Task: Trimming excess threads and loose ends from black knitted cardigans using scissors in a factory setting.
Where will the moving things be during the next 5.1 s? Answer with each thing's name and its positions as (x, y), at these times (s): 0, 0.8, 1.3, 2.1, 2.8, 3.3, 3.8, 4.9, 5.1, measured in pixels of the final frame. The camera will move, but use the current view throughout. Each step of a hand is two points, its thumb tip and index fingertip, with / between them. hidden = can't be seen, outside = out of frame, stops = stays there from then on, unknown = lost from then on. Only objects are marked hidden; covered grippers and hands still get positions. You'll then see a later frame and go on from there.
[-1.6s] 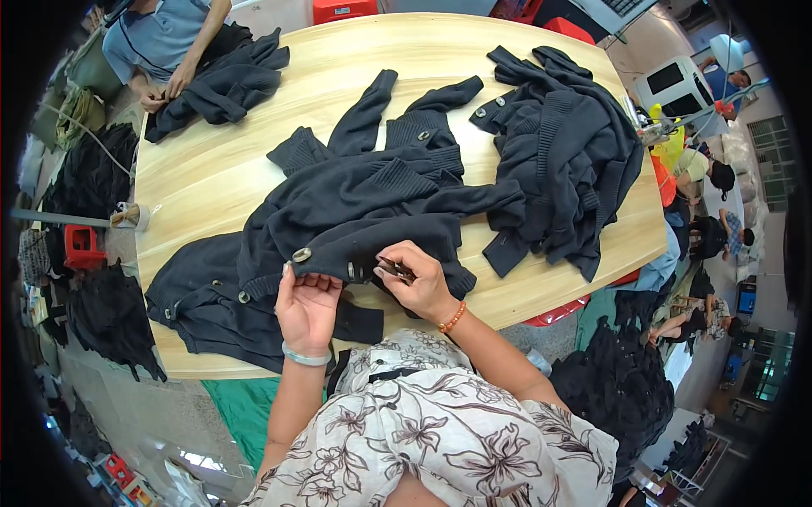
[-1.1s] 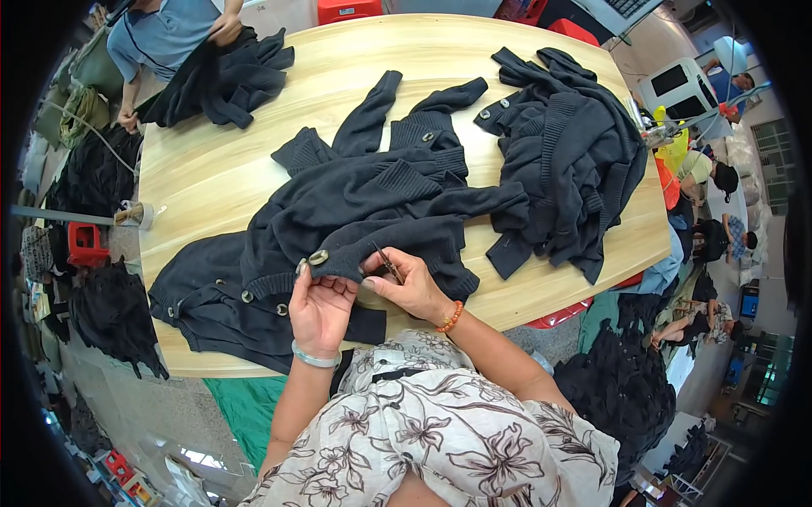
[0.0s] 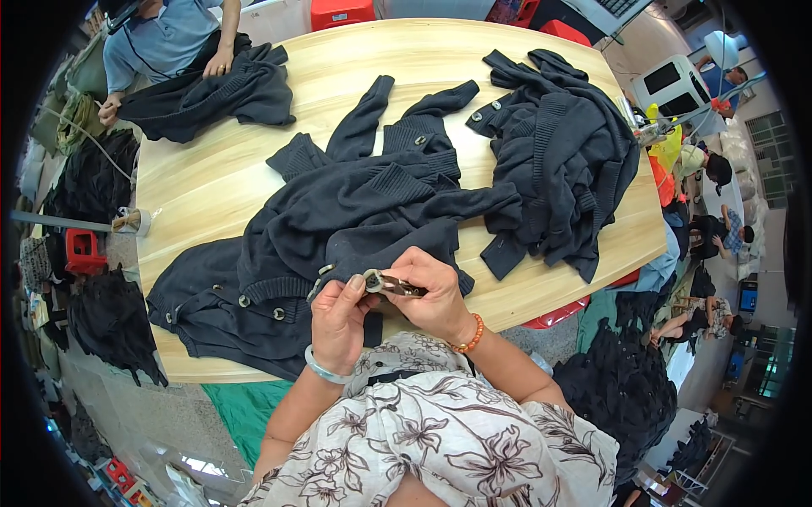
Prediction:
black buttoned cardigan: (362, 218) (363, 213) (319, 225) (313, 240) (307, 253) (299, 258) (308, 261) (342, 252) (341, 251)
black buttoned cardigan: hidden hidden (412, 173) (412, 173) (406, 192) (399, 181) (402, 167) (289, 169) (289, 169)
small dark thread snips: (400, 286) (398, 288) (388, 280) (418, 290) (433, 303) hidden hidden (394, 307) (389, 301)
left hand: (353, 281)/(358, 286) (339, 272)/(356, 260) (347, 272)/(361, 265) (391, 300)/(386, 310) (334, 315)/(340, 312) (363, 325)/(359, 338) (375, 344)/(365, 355) (342, 301)/(351, 294) (329, 301)/(340, 292)
right hand: (384, 292)/(379, 275) (394, 298)/(391, 262) (396, 286)/(391, 261) (415, 298)/(405, 279) (420, 310)/(427, 288) (409, 297)/(421, 268) (421, 153)/(405, 138) (373, 308)/(364, 292) (371, 297)/(369, 293)

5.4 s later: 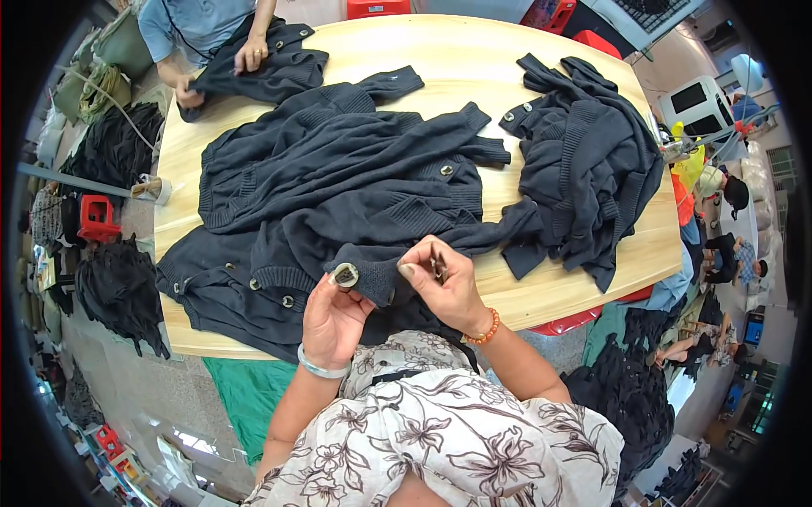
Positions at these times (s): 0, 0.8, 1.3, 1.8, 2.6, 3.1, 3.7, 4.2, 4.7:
black buttoned cardigan: (370, 228) (373, 219) (378, 215) (380, 216) (381, 220) (379, 221) (381, 220) stops
small dark thread snips: (436, 265) (416, 271) (388, 272) (419, 254) (403, 290) (393, 317) (401, 282) (417, 285) (410, 277)
left hand: (330, 276)/(345, 265) (340, 266)/(360, 253) (346, 268)/(366, 254) (362, 271)/(375, 265) (361, 266)/(381, 266) (356, 268)/(373, 268) (359, 262)/(382, 253) (372, 270)/(392, 267) (393, 280)/(398, 286)
right hand: (404, 266)/(409, 268) (397, 280)/(400, 245) (399, 276)/(389, 251) (393, 259)/(401, 265) (405, 287)/(390, 262) (396, 291)/(393, 281) (409, 291)/(407, 258) (412, 291)/(406, 248) (417, 281)/(410, 261)

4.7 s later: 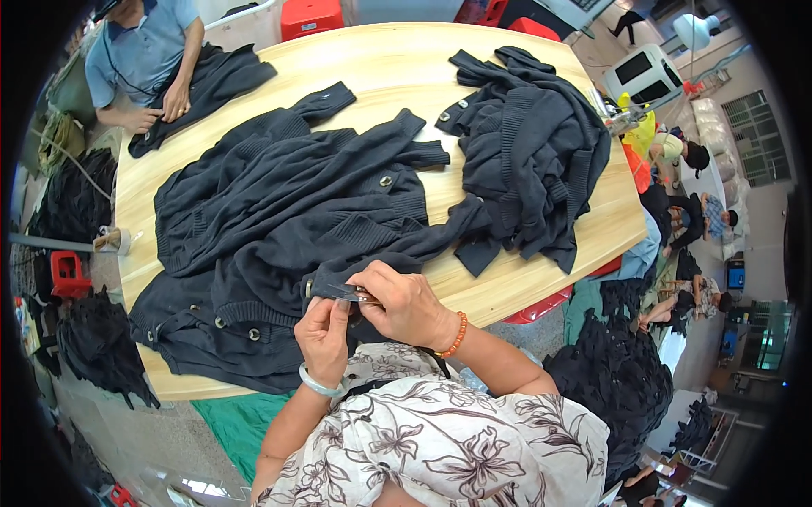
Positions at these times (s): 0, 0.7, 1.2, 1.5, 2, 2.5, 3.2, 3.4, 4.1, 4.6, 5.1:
black buttoned cardigan: (327, 241) (325, 242) (344, 250) (340, 246) (332, 242) stops
small dark thread snips: (359, 295) (377, 271) (379, 269) (371, 287) (384, 264) (403, 276) (385, 280) (382, 272) (386, 287) (384, 308) (372, 324)
left hand: (343, 301)/(350, 305) (351, 299)/(360, 310) (317, 286)/(331, 289) (295, 275)/(312, 262) (336, 296)/(345, 295) (335, 286)/(347, 281) (341, 280)/(352, 278) (344, 283)/(348, 280) (346, 305)/(347, 288) stops
right hand: (367, 298)/(356, 280) (358, 274)/(361, 280) (352, 273)/(363, 277) (351, 298)/(346, 283) (359, 275)/(360, 275) (378, 279)/(379, 265) (382, 280)/(368, 259) (379, 276)/(370, 263) (372, 298)/(371, 278) (376, 312)/(369, 293) (371, 309)/(369, 298)

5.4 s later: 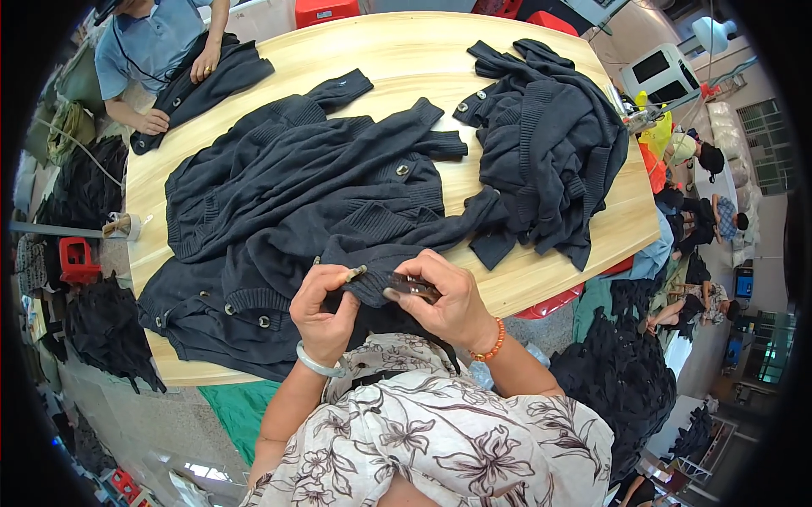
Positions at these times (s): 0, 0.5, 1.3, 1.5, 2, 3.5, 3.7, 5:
black buttoned cardigan: (343, 228) (342, 229) (342, 228) (343, 228) (343, 231) (399, 244) (400, 233) (415, 89)
small dark thread snips: (409, 285) (384, 293) (384, 296) (381, 296) (401, 276) hidden hidden hidden
left hand: (357, 289)/(350, 277) (362, 296)/(360, 280) (367, 297)/(361, 284) (370, 298)/(364, 285) (375, 294)/(368, 283) (330, 284)/(326, 258) (296, 281)/(293, 262) unknown
right hand: (397, 294)/(400, 275) (390, 304)/(396, 283) (388, 310)/(400, 292) (387, 307)/(396, 292) (383, 280)/(382, 268) (655, 228)/(659, 201) (707, 206)/(700, 186) (601, 130)/(617, 103)

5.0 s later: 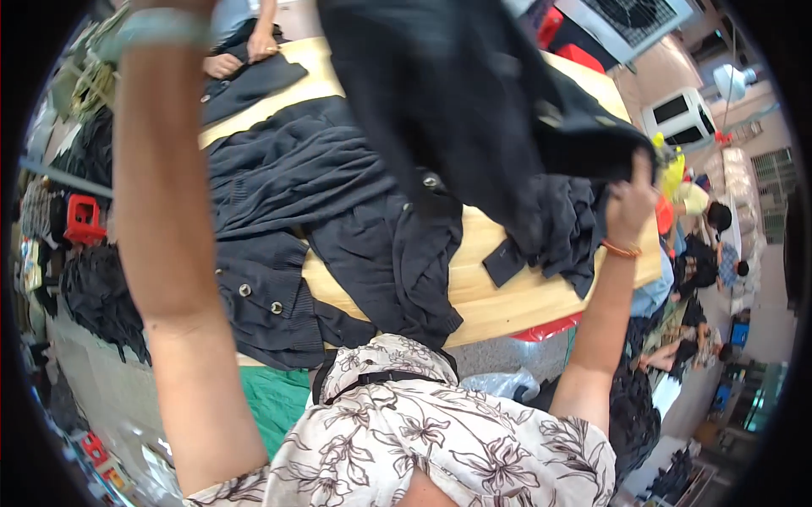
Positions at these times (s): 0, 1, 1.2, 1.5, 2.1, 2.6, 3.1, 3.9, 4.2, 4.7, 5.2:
black buttoned cardigan: (450, 108) (306, 158) (306, 158) (306, 158) (306, 158) hidden hidden hidden hidden hidden hidden
black buttoned cardigan: (406, 253) (509, 257) (558, 259) (574, 224) (333, 161) (311, 192) (301, 180) (308, 190) (310, 196) (316, 189) (336, 187)
small dark thread snips: hidden hidden hidden hidden hidden (389, 237) (437, 172) (461, 187) (468, 196) (476, 247) (517, 355)
right hand: (617, 166)/(634, 143) (625, 316)/(625, 289) (698, 287)/(718, 266) unknown

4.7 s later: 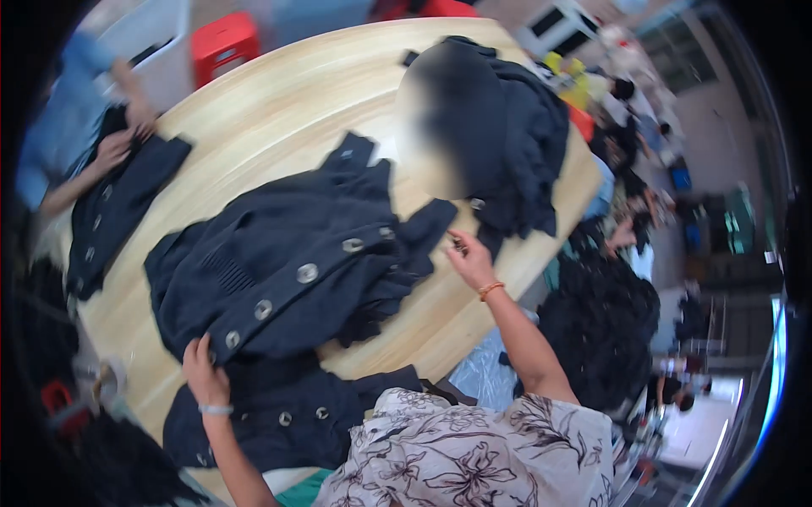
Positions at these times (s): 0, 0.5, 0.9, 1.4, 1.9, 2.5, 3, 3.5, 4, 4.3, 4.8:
black buttoned cardigan: (279, 273) (298, 259) (298, 259) (298, 259) (298, 259) (298, 259) (282, 269) (366, 356) (282, 390) (287, 401) (277, 390)
small dark thread snips: (457, 246) (516, 307) (514, 273) (522, 267) hidden hidden hidden hidden hidden hidden hidden
red long-nozzle lighter: hidden hidden hidden hidden hidden (567, 271) (366, 193) (379, 237) (351, 305) (368, 281) (375, 285)
left hand: (212, 364)/(205, 334) (213, 359)/(180, 335) (525, 295)/(508, 275) (644, 254)/(643, 263) (637, 315)/(637, 293) (262, 319)/(197, 289) (231, 312)/(213, 299) (339, 417)/(316, 380) (278, 448)/(235, 443) (302, 459)/(278, 451) (286, 469)/(274, 470)
right hand: (449, 248)/(455, 233) (514, 307)/(513, 306) (510, 276)/(514, 270) (526, 267)/(531, 262) (508, 278)/(506, 276) (542, 276)/(539, 273) (368, 226)/(369, 207) (405, 262)/(392, 261) (372, 333)/(367, 312) (387, 315)/(377, 298) (400, 305)/(393, 290)

